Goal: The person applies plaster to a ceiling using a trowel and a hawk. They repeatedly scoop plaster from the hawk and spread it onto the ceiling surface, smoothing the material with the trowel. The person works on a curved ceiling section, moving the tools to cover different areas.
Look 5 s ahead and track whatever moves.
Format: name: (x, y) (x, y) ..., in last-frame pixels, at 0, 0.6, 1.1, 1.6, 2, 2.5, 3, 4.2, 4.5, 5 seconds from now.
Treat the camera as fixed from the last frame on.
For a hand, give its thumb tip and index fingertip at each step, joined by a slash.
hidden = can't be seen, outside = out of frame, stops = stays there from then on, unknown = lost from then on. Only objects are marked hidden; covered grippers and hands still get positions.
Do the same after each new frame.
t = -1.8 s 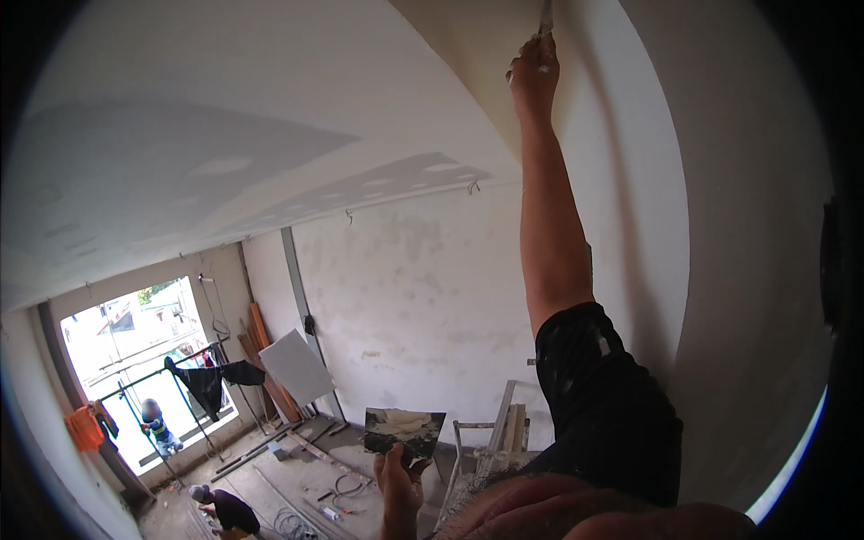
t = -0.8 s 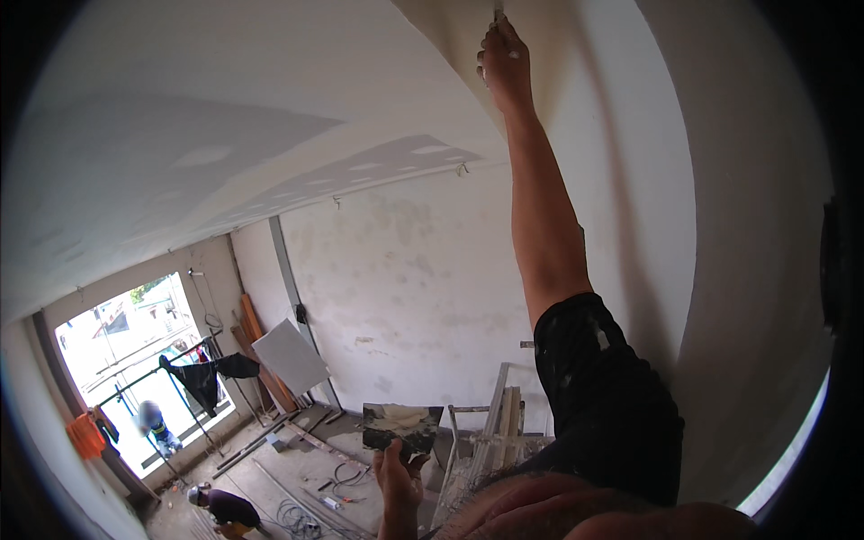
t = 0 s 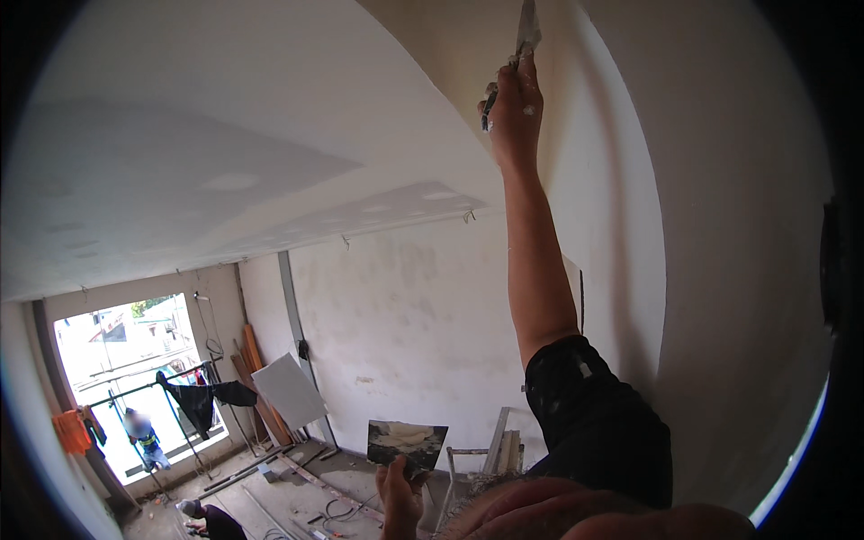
wide putty knife with yellow-black handle: (524, 43) (504, 9) (480, 2) outside outside outside (460, 6) (543, 199) (445, 358) (412, 450)
dark rectangular metal plastering plate: (406, 444) (398, 445) (396, 445) (394, 447) (392, 448) (395, 446) (393, 447) (379, 462) (387, 471) (382, 476)
left hand: (400, 458)/(398, 449) (393, 459)/(393, 450) (391, 459)/(390, 452) (389, 460)/(386, 451) (387, 461)/(386, 455) (388, 460)/(387, 451) (386, 461)/(387, 455) (381, 473)/(376, 467) (381, 483)/(380, 481) (376, 486)/(377, 487)
right hand: (507, 72)/(519, 52) (486, 12)/(486, 10) outside outside outside outside (447, 25)/(459, 4) (541, 234)/(530, 223) (453, 371)/(451, 375) (426, 466)/(425, 464)

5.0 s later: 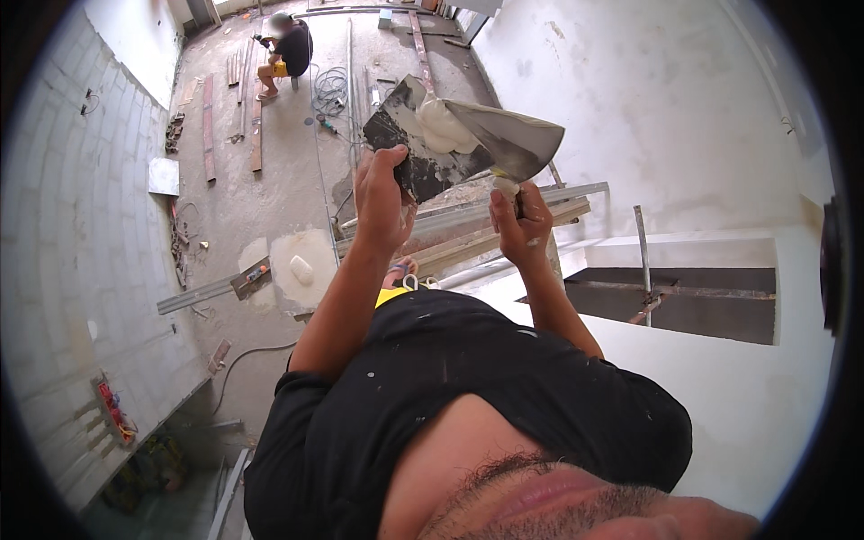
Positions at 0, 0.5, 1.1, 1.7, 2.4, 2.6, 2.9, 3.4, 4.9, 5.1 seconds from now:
wide putty knife with yellow-black handle: (510, 151) (508, 143) (506, 135) (427, 104) (435, 141) (474, 157) (483, 150) (475, 147) (518, 136) (533, 146)
dark rectangular metal plastering plate: (425, 140) (434, 139) (478, 171) (470, 153) (569, 153) (555, 148) (538, 140) (518, 139) (716, 161) (790, 217)
left hand: (397, 146)/(400, 146) (404, 148)/(407, 146) (454, 173)/(472, 171) (449, 154)/(460, 152) (420, 169)/(405, 156) (450, 182)/(438, 168) (457, 176)/(447, 162) (449, 176)/(439, 159) (490, 178)/(490, 167) (503, 189)/(502, 174)
right hand: (494, 194)/(497, 188) (490, 187)/(489, 180) (494, 183)/(477, 167) (460, 220)/(461, 195) (573, 176)/(576, 169) (566, 172)/(566, 164) (551, 174)/(554, 156) (546, 180)/(538, 153) (716, 184)/(717, 186) (775, 229)/(777, 227)

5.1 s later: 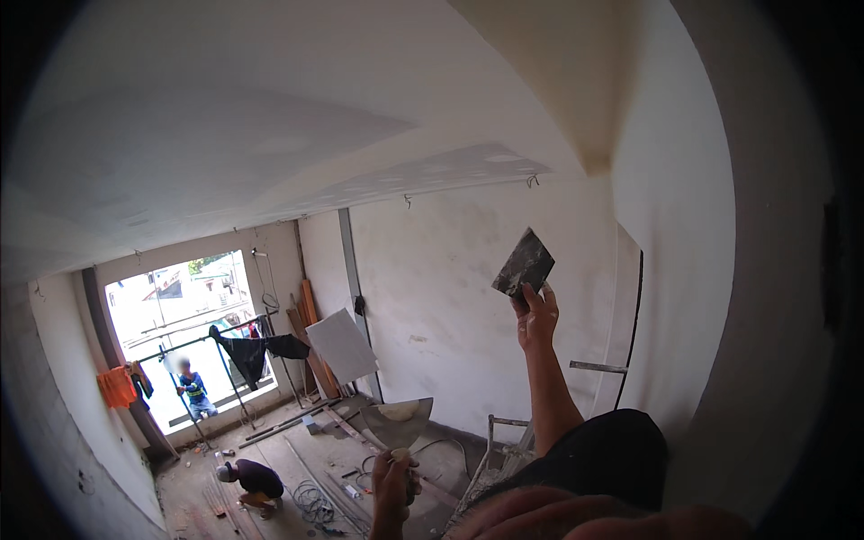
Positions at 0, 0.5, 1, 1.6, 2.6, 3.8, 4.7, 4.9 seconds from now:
wide putty knife with yellow-black handle: (398, 429) (353, 431) (333, 439) (321, 431) (295, 428) (358, 417) (368, 420) (365, 423)
dark rectangular metal plastering plate: (524, 265) (523, 223) (515, 231) (511, 242) (380, 418) (504, 279) (492, 67) (484, 25)
left hand: (404, 456)/(402, 452) (370, 465)/(363, 456) (352, 472)/(341, 461) (344, 464)/(333, 454) (327, 446)/(316, 439) (378, 440)/(371, 433) (392, 448)/(385, 442) (391, 449)/(383, 444)
right hand: (525, 286)/(533, 277) (527, 249)/(528, 233) (524, 250)/(509, 258) (507, 278)/(498, 267) (394, 403)/(382, 395) (518, 283)/(525, 252) (519, 15)/(512, 0) (507, 13)/outside

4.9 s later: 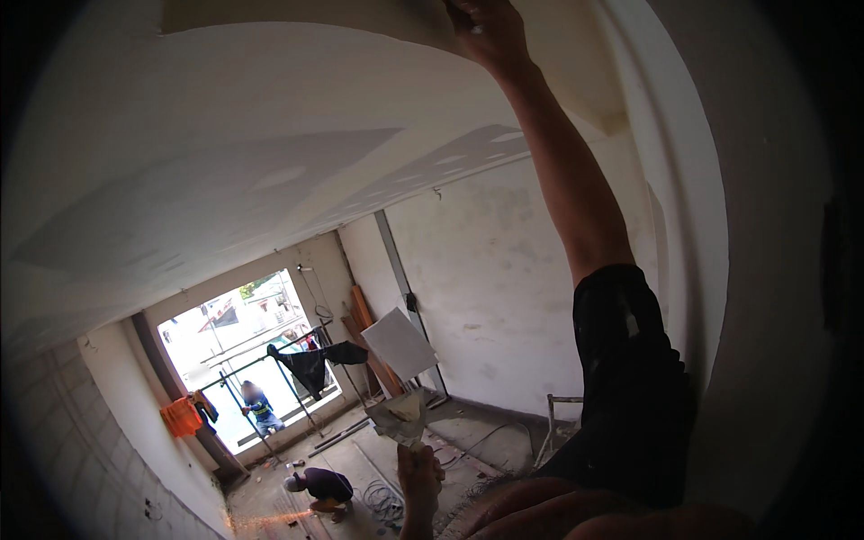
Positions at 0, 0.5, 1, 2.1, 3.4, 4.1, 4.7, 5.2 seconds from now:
dark rectangular metal plastering plate: (432, 13) (427, 15) (423, 15) (423, 15) (415, 15) (415, 12) hidden hidden

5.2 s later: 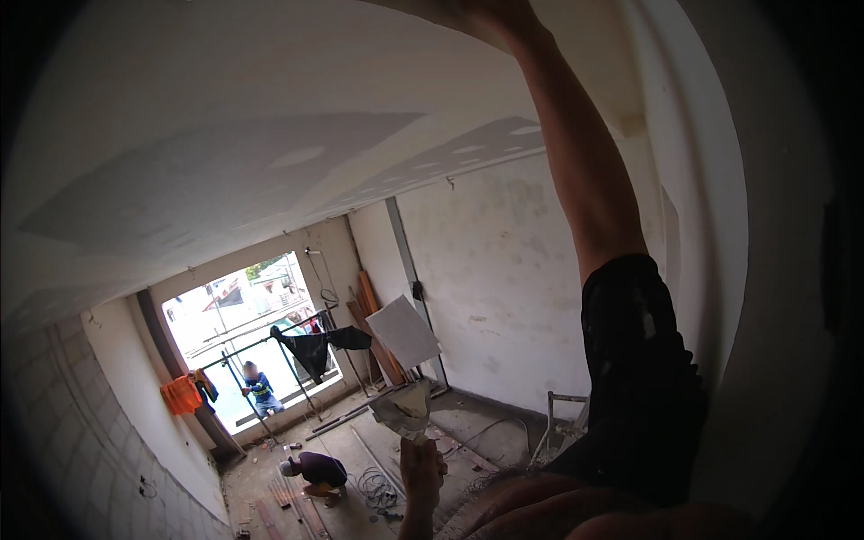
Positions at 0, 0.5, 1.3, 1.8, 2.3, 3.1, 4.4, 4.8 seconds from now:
wide putty knife with yellow-black handle: (406, 414) (408, 413) (412, 409) (414, 408) (416, 395) (441, 385) (404, 363) (418, 378)
dark rectangular metal plastering plate: hidden hidden hidden (463, 12) (549, 52) (473, 346) (516, 299) (528, 284)
left hand: (432, 440)/(425, 438) (431, 440)/(425, 441) (436, 440)/(428, 430) (436, 437)/(431, 433) (422, 424)/(425, 414) (427, 407)/(438, 383) (414, 390)/(409, 368) (442, 390)/(430, 379)
right hand: outside outside outside outside (569, 81)/(560, 66) (497, 351)/(482, 350) (530, 304)/(527, 298) (538, 297)/(546, 268)

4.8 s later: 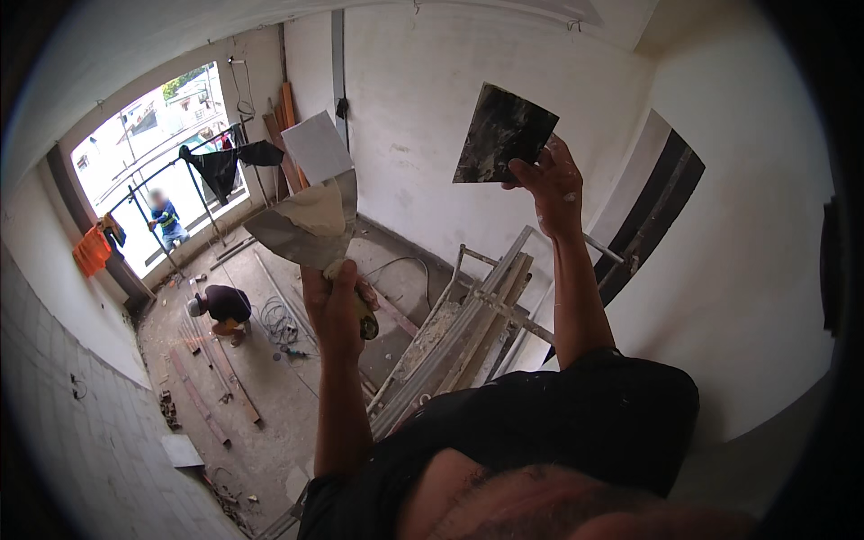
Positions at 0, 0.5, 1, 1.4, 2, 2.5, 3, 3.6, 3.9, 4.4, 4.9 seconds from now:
wide putty knife with yellow-black handle: (316, 240) (308, 266) (327, 274) (378, 281) (404, 305) (349, 277) (359, 283) (355, 234) (362, 243) (377, 251) (381, 254)
dark rectangular metal plastering plate: (502, 136) (422, 221) (439, 199) (426, 240) (446, 257) (430, 235) (410, 233) (544, 147) hidden hidden hidden
left hand: (349, 262)/(333, 242) (337, 282)/(325, 268) (339, 291)/(338, 277) (370, 306)/(378, 283) (393, 333)/(399, 302) (371, 300)/(361, 287) (370, 304)/(365, 285) (359, 275)/(356, 254) (381, 281)/(375, 261) (401, 292)/(392, 274) (405, 294)/(395, 269)
right hand: (514, 159)/(531, 125) (456, 219)/(452, 215) (451, 214)/(458, 201) (441, 247)/(434, 238) (431, 249)/(411, 260) (447, 236)/(446, 222) (438, 234)/(436, 231) (556, 172)/(577, 165) unknown

